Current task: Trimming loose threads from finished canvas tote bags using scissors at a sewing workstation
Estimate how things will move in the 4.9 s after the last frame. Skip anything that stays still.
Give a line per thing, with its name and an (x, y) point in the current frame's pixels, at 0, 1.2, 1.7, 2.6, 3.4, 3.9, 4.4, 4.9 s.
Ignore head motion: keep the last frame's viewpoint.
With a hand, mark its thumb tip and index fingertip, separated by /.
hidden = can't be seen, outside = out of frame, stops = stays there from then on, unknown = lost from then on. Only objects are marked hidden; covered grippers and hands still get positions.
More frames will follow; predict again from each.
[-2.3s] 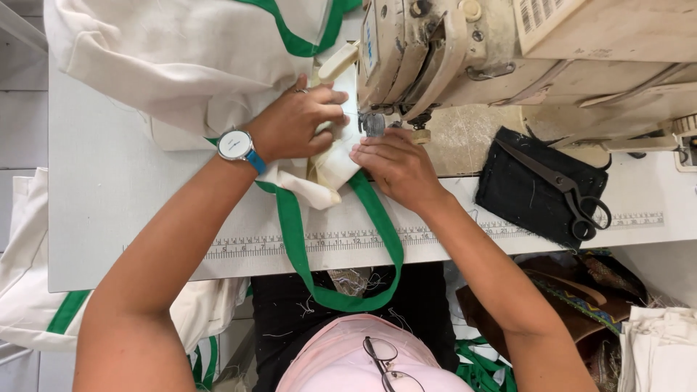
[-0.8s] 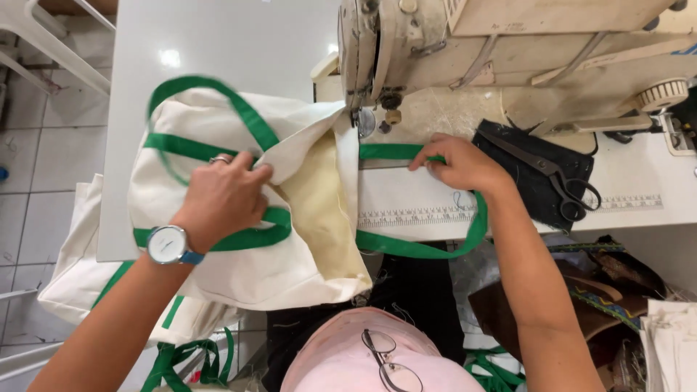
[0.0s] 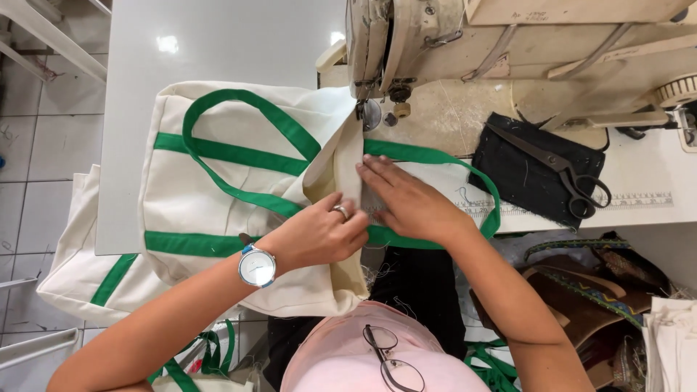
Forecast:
white canvas tote bag with green handles: (253, 198) (275, 212) (281, 201) (261, 196) (252, 189) (259, 164) (259, 149) (238, 163)
left hand: (362, 227)/(360, 225) (315, 202)/(306, 186) (357, 207)/(380, 186) (355, 181)/(356, 139) (347, 191)/(355, 152) (348, 150)/(353, 112) (339, 167)/(333, 138) (305, 303)/(286, 301)
right hand: (377, 214)/(360, 170) (416, 214)/(405, 212) (396, 223)/(388, 208) (361, 226)/(363, 215) (357, 223)/(360, 207) (363, 179)/(361, 162) (365, 176)/(359, 146) (368, 170)/(359, 146)

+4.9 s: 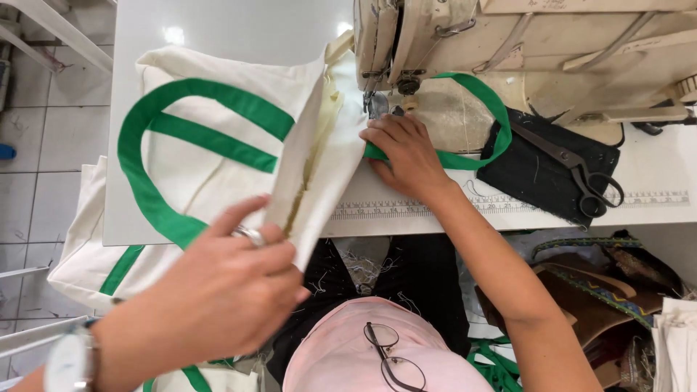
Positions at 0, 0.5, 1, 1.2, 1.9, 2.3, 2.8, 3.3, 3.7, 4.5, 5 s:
white canvas tote bag with green handles: (240, 152) (259, 153) (256, 140) (253, 127) (249, 83) (252, 71) (247, 111) (242, 112) (238, 113) (234, 96) (242, 57)
left hand: (304, 293)/(286, 291) (341, 205)/(320, 174) (360, 202)/(364, 172) (351, 197)/(349, 174) (352, 128)/(354, 110) (316, 79)/(300, 63) (362, 244)/(348, 238) (361, 174)/(374, 162) (356, 187)/(349, 176) (355, 162)/(358, 127) (347, 109)/(342, 77)
right hand: (372, 161)/(363, 136) (377, 210)/(366, 202) (366, 209)/(358, 203) (356, 208)/(347, 203) (358, 146)/(353, 144) (367, 134)/(369, 138) (357, 203)/(345, 194) (351, 218)/(349, 215) (368, 208)/(364, 212) (369, 182)/(361, 184) (367, 134)/(359, 135)

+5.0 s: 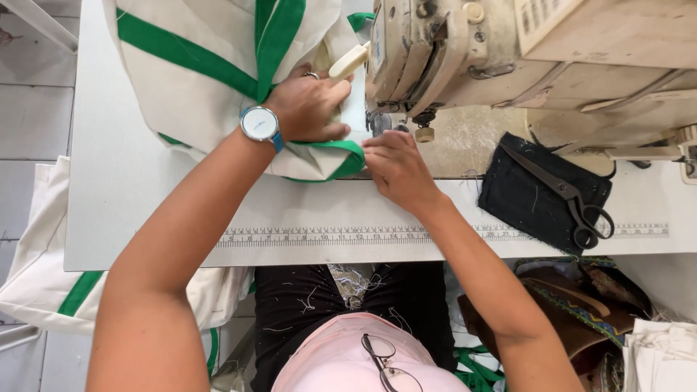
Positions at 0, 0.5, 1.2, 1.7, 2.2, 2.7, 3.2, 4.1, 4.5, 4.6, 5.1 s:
white canvas tote bag with green handles: (234, 65) (210, 63) (234, 148) (244, 161) (258, 123) (253, 106) (254, 103) (248, 114) (206, 136) (179, 157) (165, 166)
left hand: (347, 128)/(342, 92) (251, 79)/(240, 67) (321, 185)/(319, 156) (358, 203)/(352, 196) (363, 168)/(355, 147) (362, 164)/(352, 139) (364, 160)/(353, 133) (366, 168)/(351, 113) (327, 187)/(313, 128) (309, 202)/(294, 141) (290, 177)/(287, 183)
right hand: (369, 158)/(359, 159) (366, 154)/(379, 161) (355, 217)/(350, 211) (374, 211)/(371, 209) (379, 162)/(379, 161) (611, 157)/(608, 144) (593, 162)/(593, 151) unknown

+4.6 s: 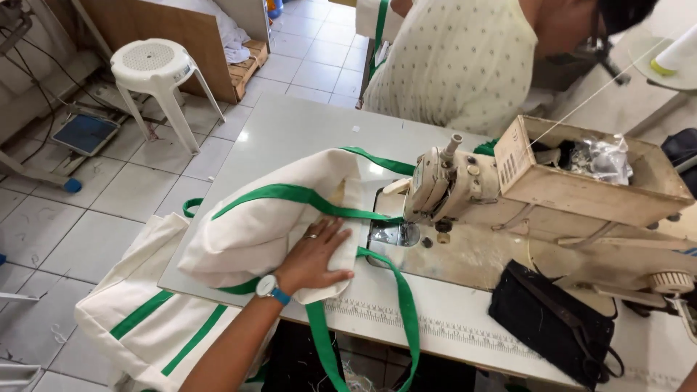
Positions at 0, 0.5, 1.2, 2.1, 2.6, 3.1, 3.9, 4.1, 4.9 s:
white canvas tote bag with green handles: (278, 223) (263, 229) (257, 227) (282, 223) (282, 223) (282, 223) (260, 233) stops
large black scissors: (570, 319) (570, 319) (571, 325) (562, 343) (515, 356) (501, 363) (427, 349) (406, 347) (425, 338)
left hand: (353, 278)/(351, 232) (341, 259)/(338, 262) (365, 230)/(364, 233) unknown

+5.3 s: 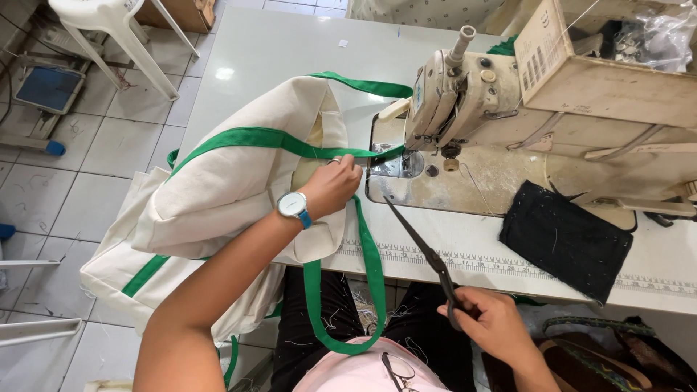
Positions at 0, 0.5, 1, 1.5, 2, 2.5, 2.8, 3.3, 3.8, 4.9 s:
large black scissors: (438, 265) (424, 231) (409, 215) (408, 207) (466, 240) (442, 256) (419, 254) (380, 251) (357, 231) (357, 224)
left hand: (341, 182)/(347, 184) (352, 170)/(348, 169) (356, 171)/(348, 173) (356, 171)/(349, 173) (341, 185)/(356, 176) (342, 202)/(354, 198) (335, 185)/(342, 176) (305, 169)/(317, 162) (290, 160)/(313, 161) (292, 160)/(310, 160)
right hand: (443, 312)/(452, 309) (446, 278)/(451, 269) (441, 254)/(443, 251) (442, 239)/(445, 237) (498, 278)/(505, 284) (456, 301)/(459, 308) (431, 295)/(433, 306) (382, 293)/(392, 304) (362, 282)/(377, 285) (363, 274)/(381, 270)

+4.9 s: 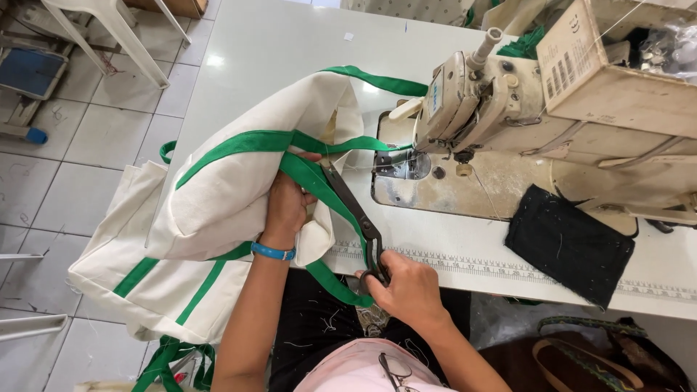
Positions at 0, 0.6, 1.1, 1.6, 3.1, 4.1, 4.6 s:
white canvas tote bag with green handles: (253, 174) (180, 189) hidden hidden (255, 225) (252, 248) (256, 249)
large black scissors: (366, 228) (451, 252) (593, 242) (580, 230) (590, 244) stops
left hand: (298, 159)/(316, 159) (231, 164)/(245, 155) unknown
right hand: (368, 276)/(386, 272) (466, 307)/(465, 302) (607, 284)/(603, 279) (588, 270)/(601, 256) (314, 281)/(304, 248) (329, 246)/(327, 209) (329, 252)/(328, 214)

